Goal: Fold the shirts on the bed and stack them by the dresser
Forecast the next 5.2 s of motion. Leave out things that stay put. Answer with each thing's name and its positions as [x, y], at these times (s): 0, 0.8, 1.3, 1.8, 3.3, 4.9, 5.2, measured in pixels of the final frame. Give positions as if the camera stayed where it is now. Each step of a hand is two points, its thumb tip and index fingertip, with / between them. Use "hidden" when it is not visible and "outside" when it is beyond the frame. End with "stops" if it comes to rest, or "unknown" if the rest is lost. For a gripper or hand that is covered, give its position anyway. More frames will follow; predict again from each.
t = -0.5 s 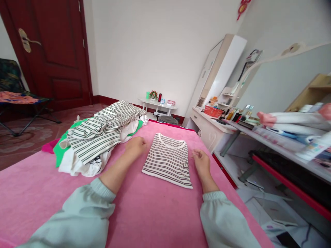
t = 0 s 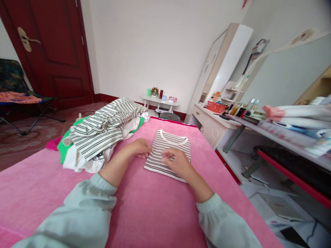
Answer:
small dark-striped white shirt: [169, 153] [171, 156] [176, 152] [176, 152] [194, 133] [186, 126] [186, 127]
left hand: [156, 152]/[150, 154] [158, 152]/[152, 148] [174, 156]/[177, 148] [168, 152]/[169, 150] [163, 143]/[161, 138] stops
right hand: [164, 159]/[163, 155] [185, 155]/[190, 155] [178, 149]/[177, 145] [171, 151]/[176, 151] [197, 132]/[198, 132] [182, 129]/[186, 127] [185, 133]/[187, 130]

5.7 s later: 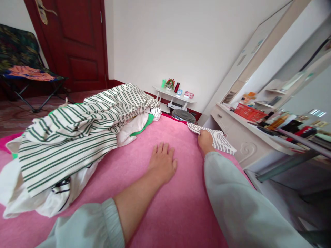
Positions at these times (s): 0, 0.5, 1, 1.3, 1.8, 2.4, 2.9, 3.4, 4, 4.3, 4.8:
small dark-striped white shirt: [214, 139] [207, 134] [207, 137] [213, 139] stops
large green-striped white shirt: [83, 130] [83, 130] [83, 130] [83, 130] [83, 130] [83, 130] [83, 130] [85, 127] [121, 139] [163, 177] [156, 173]
right hand: [200, 135]/[197, 133] [220, 149]/[215, 139] [223, 147]/[221, 144] [194, 141]/[194, 136] [181, 144]/[181, 136] [181, 168]/[183, 157] [188, 180]/[185, 171] [190, 179]/[185, 172] [195, 173]/[189, 168] [236, 174]/[209, 164] [202, 179]/[199, 174]

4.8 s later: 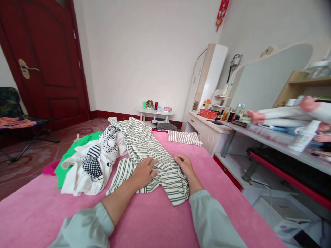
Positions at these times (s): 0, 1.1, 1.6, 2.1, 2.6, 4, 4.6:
large green-striped white shirt: [149, 163] [159, 154] [164, 139] [156, 161] [152, 175] [151, 162] [162, 161]
left hand: [157, 170]/[158, 161] [152, 161]/[152, 162] unknown
right hand: [174, 157]/[174, 157] [202, 141]/[207, 139] [222, 134]/[231, 129] [179, 138]/[181, 136] [171, 135]/[167, 135] [228, 118]/[235, 107] [194, 195]/[191, 175]

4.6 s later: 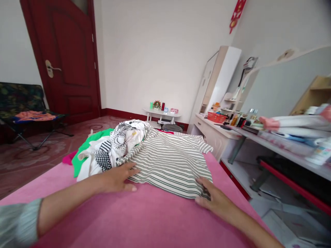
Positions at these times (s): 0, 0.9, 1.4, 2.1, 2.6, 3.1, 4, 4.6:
large green-striped white shirt: [168, 162] [170, 183] [171, 184] [172, 185] [171, 173] [170, 171] [167, 171] [171, 174]
left hand: [132, 185]/[140, 169] [109, 196]/[113, 203] unknown
right hand: [198, 198]/[196, 179] [257, 229]/[238, 224] [259, 246]/[240, 244] [209, 166]/[209, 167] [199, 150]/[204, 147] [202, 147]/[202, 145] [168, 138]/[170, 133] [203, 151]/[210, 146]

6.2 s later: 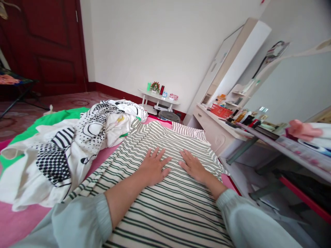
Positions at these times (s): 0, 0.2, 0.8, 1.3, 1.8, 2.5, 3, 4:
large green-striped white shirt: [165, 180] [165, 180] [162, 177] [163, 181] [166, 175] [163, 179] [157, 178] [150, 177]
left hand: [171, 169]/[171, 158] [171, 169]/[171, 158] [157, 126]/[156, 117] [159, 153]/[168, 156] [156, 120]/[157, 116] [165, 135]/[164, 129] unknown
right hand: [179, 162]/[180, 152] [177, 157]/[179, 148] [173, 160]/[173, 152] [184, 157]/[183, 150] [183, 158]/[181, 154] [180, 159]/[176, 156] stops

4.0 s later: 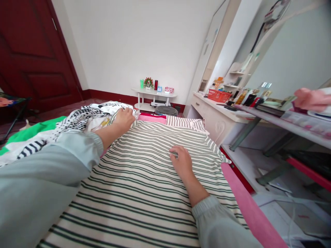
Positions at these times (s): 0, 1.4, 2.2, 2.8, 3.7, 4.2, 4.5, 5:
large green-striped white shirt: [150, 176] [167, 174] [167, 174] [167, 174] [167, 174] [167, 174] [167, 174] [163, 176]
left hand: [138, 125]/[139, 124] [156, 139]/[149, 133] [158, 139]/[150, 130] [158, 139]/[152, 132] [143, 172]/[141, 155] outside/[112, 217] outside/[95, 216] outside/[43, 221]
right hand: [173, 154]/[169, 152] [176, 135]/[175, 135] unknown

